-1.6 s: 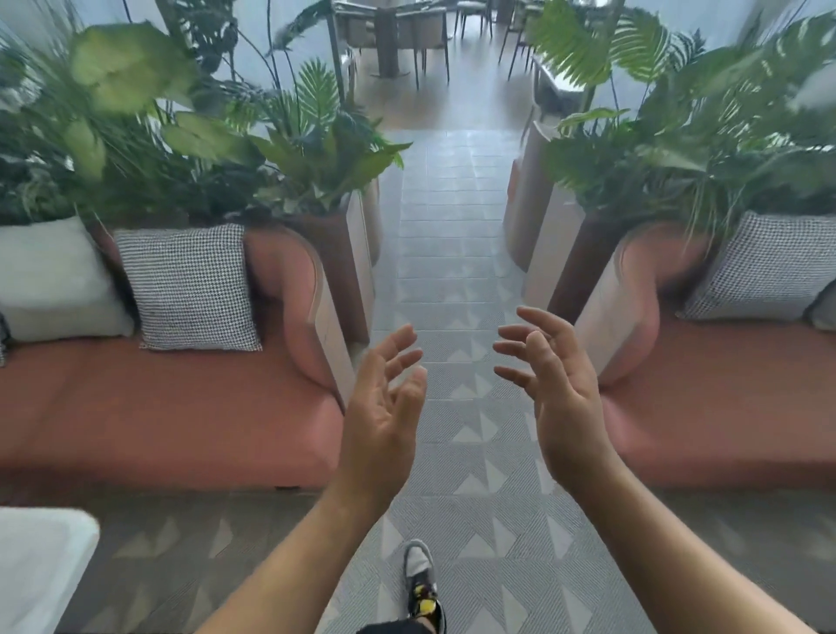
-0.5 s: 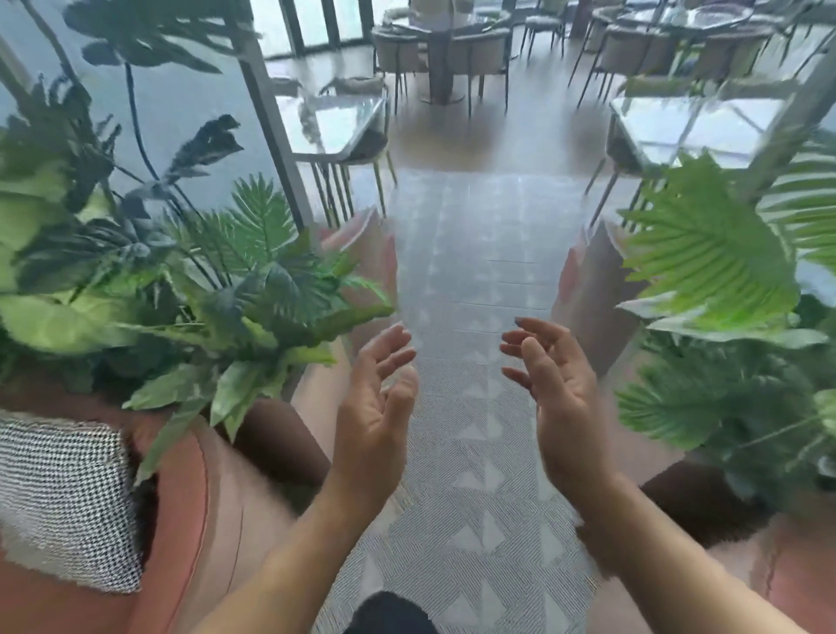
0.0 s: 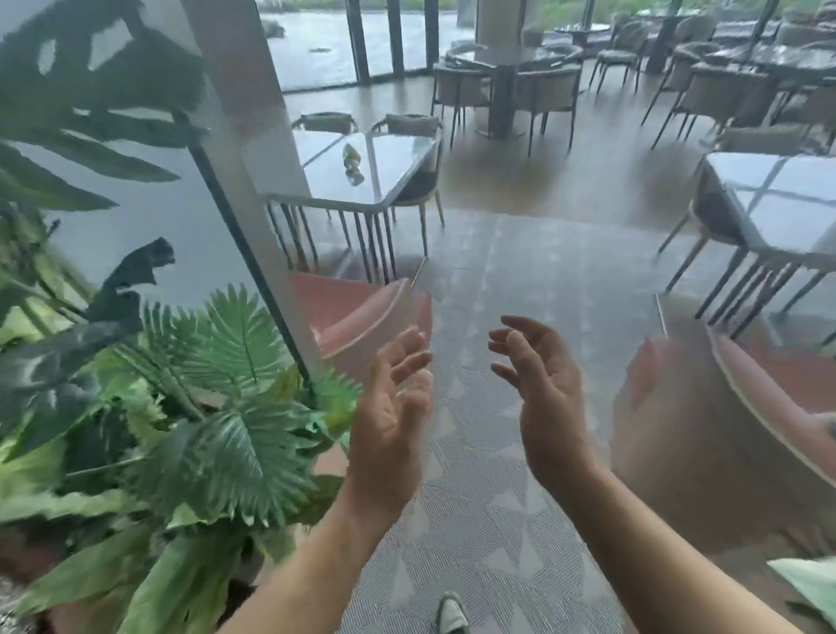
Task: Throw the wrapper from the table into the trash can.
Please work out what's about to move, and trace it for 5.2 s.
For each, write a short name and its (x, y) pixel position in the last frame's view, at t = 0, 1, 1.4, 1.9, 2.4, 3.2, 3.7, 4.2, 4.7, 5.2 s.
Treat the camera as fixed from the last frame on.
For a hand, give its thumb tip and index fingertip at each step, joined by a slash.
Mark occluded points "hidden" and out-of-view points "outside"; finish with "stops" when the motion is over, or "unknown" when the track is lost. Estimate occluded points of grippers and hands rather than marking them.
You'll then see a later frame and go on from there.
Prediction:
crumpled plastic wrapper: (351, 163) (351, 163) (351, 163) (351, 163) (351, 163) (351, 163) (351, 163) (348, 162) (348, 124) (411, 118)
left hand: (426, 376)/(425, 335) (477, 132)/(466, 133) (455, 114)/(449, 112) (428, 85)/(423, 85) (413, 76)/(406, 76) (361, 92)/(351, 91) (347, 120)/(337, 122) (348, 123)/(338, 124) (360, 111)/(351, 113) (436, 112)/(433, 112)
right hand: (512, 340)/(501, 321) (523, 126)/(514, 131) (495, 101)/(487, 101) (460, 72)/(454, 74) (433, 67)/(426, 70) (370, 92)/(366, 94) (351, 150)/(348, 149) (348, 160)/(343, 159) (350, 121)/(341, 120) (412, 116)/(404, 114)

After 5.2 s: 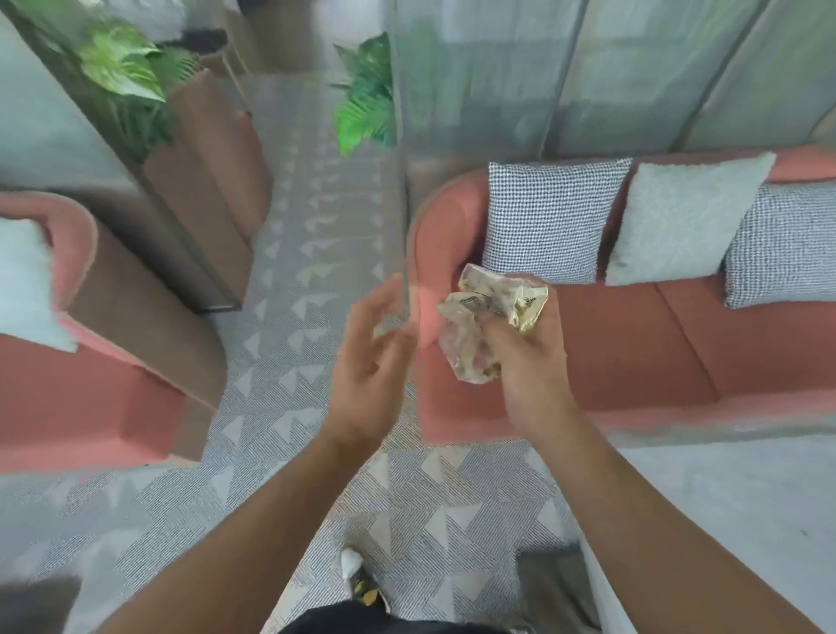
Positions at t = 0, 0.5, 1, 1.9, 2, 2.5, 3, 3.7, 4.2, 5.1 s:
crumpled plastic wrapper: (486, 318) (227, 243) (229, 132) (225, 14) (220, 1) outside outside outside outside outside
left hand: (410, 324)/(404, 288) (129, 261)/(117, 223) (165, 135)/(156, 108) (187, 7)/outside outside outside outside outside outside outside
right hand: (485, 317)/(499, 293) (222, 240)/(232, 217) (225, 135)/(229, 112) (226, 17)/outside (219, 4)/outside outside outside outside outside outside

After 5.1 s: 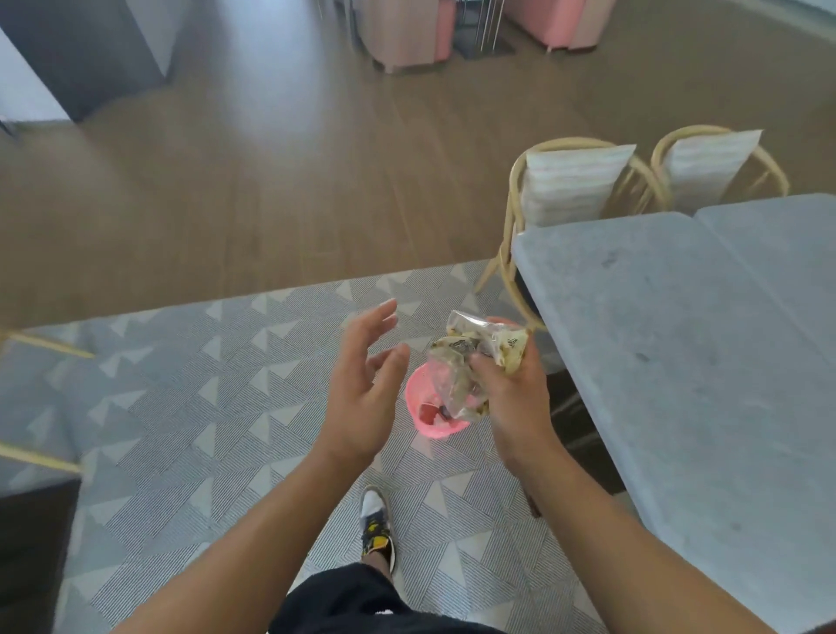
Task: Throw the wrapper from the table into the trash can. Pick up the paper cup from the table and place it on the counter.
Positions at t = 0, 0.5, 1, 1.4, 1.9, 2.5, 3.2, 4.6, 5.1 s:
crumpled plastic wrapper: (473, 358) (465, 310) (453, 372) (446, 397) (446, 405) (446, 405) (446, 405) hidden hidden
left hand: (400, 344)/(398, 305) (418, 280)/(417, 261) (429, 339)/(423, 331) (421, 369)/(417, 360) (416, 366)/(412, 357) (393, 284)/(385, 274) (274, 181)/(259, 160) outside outside
right hand: (470, 351)/(489, 326) (461, 305)/(471, 283) (450, 364)/(458, 351) (445, 389)/(454, 379) (443, 384)/(447, 377) (438, 275)/(433, 268) (350, 145)/(339, 138) outside outside

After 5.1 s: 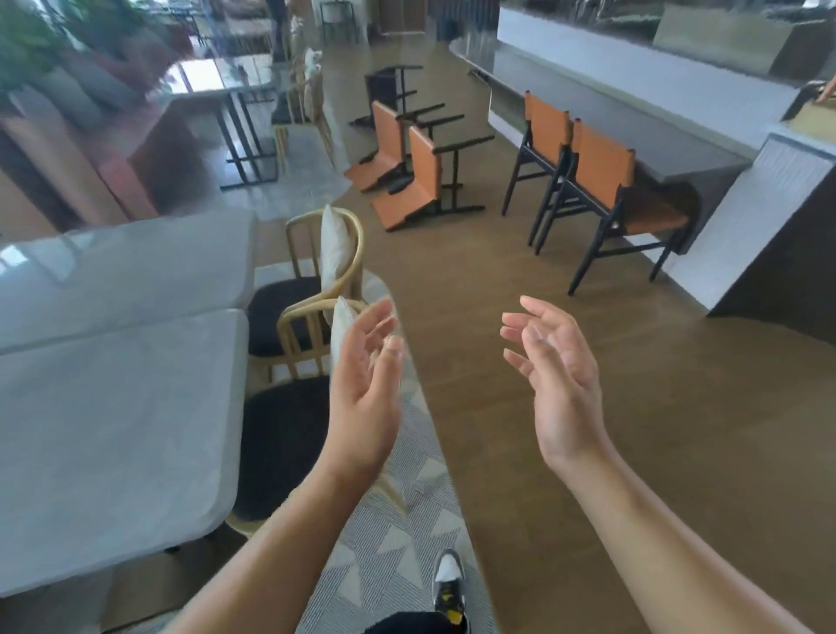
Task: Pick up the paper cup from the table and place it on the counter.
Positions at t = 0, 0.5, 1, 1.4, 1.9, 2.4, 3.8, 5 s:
left hand: (391, 335)/(391, 301) (406, 164)/(398, 151) (425, 103)/(415, 98) (393, 77)/(381, 76) (331, 46)/(323, 42) (301, 28)/(294, 26) outside outside
right hand: (528, 328)/(518, 299) (487, 144)/(479, 139) (480, 76)/(469, 77) (429, 62)/(421, 63) (363, 36)/(358, 39) (324, 24)/(319, 25) outside outside

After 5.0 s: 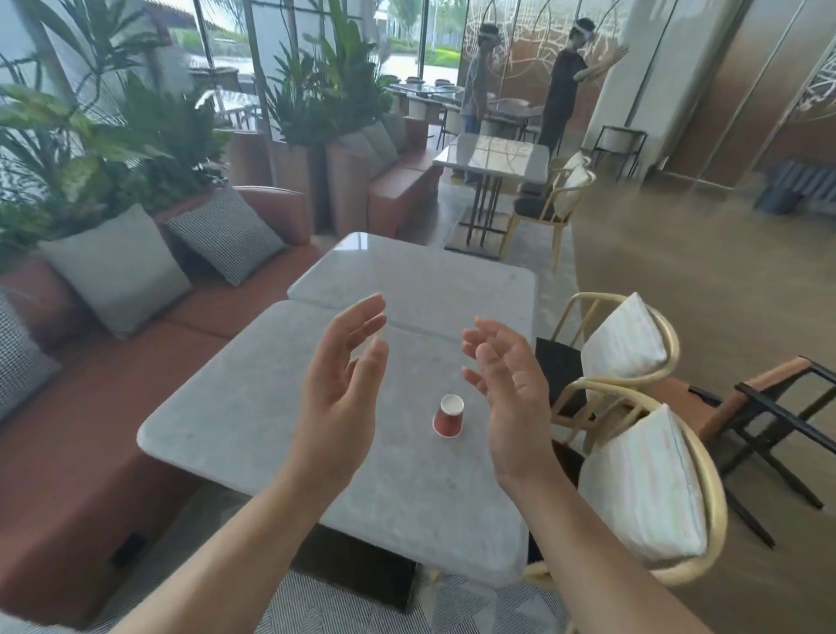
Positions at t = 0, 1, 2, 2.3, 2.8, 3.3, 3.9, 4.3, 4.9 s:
red paper cup: (449, 417) (447, 410) (392, 316) (349, 298) (314, 310) (286, 370) hidden hidden hidden
left hand: (378, 337)/(382, 301) (404, 316)/(401, 307) (331, 300)/(329, 291) (289, 288)/(288, 279) (226, 308)/(221, 288) (207, 400)/(190, 374) unknown
right hand: (480, 342)/(476, 319) (431, 396)/(446, 375) (378, 310)/(399, 295) (336, 291)/(353, 276) (301, 304)/(316, 286) (269, 370)/(281, 334) unknown

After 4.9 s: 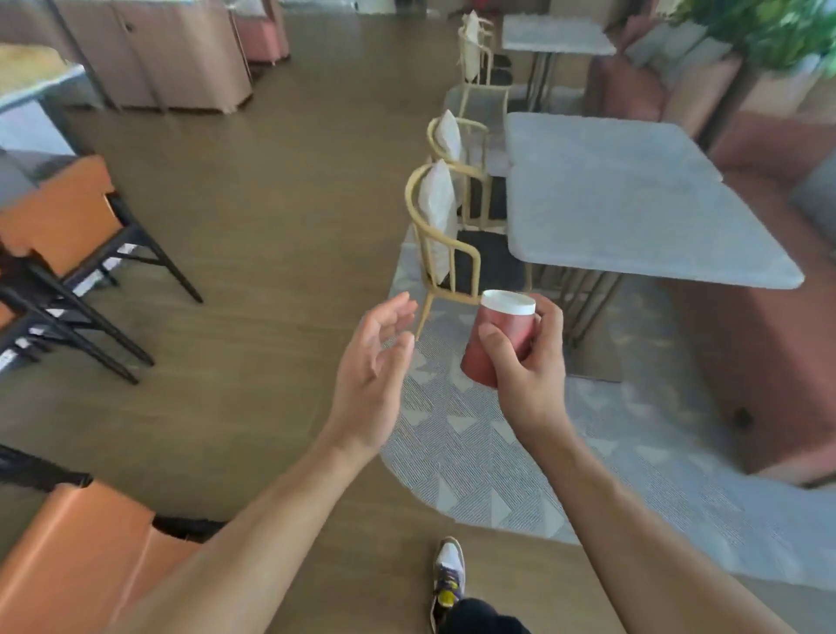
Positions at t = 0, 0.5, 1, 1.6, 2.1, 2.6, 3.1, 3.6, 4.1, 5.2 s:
red paper cup: (499, 337) (396, 170) (326, 96) (347, 56) (361, 29) (331, 1) outside outside outside outside
left hand: (409, 327)/(409, 291) (332, 165)/(328, 155) (261, 79)/(263, 76) (303, 37)/(304, 33) (327, 13)/(329, 10) outside outside outside outside outside
right hand: (486, 328)/(512, 298) (386, 162)/(401, 145) (317, 87)/(332, 80) (342, 49)/(353, 47) (357, 23)/(367, 19) outside outside outside outside outside

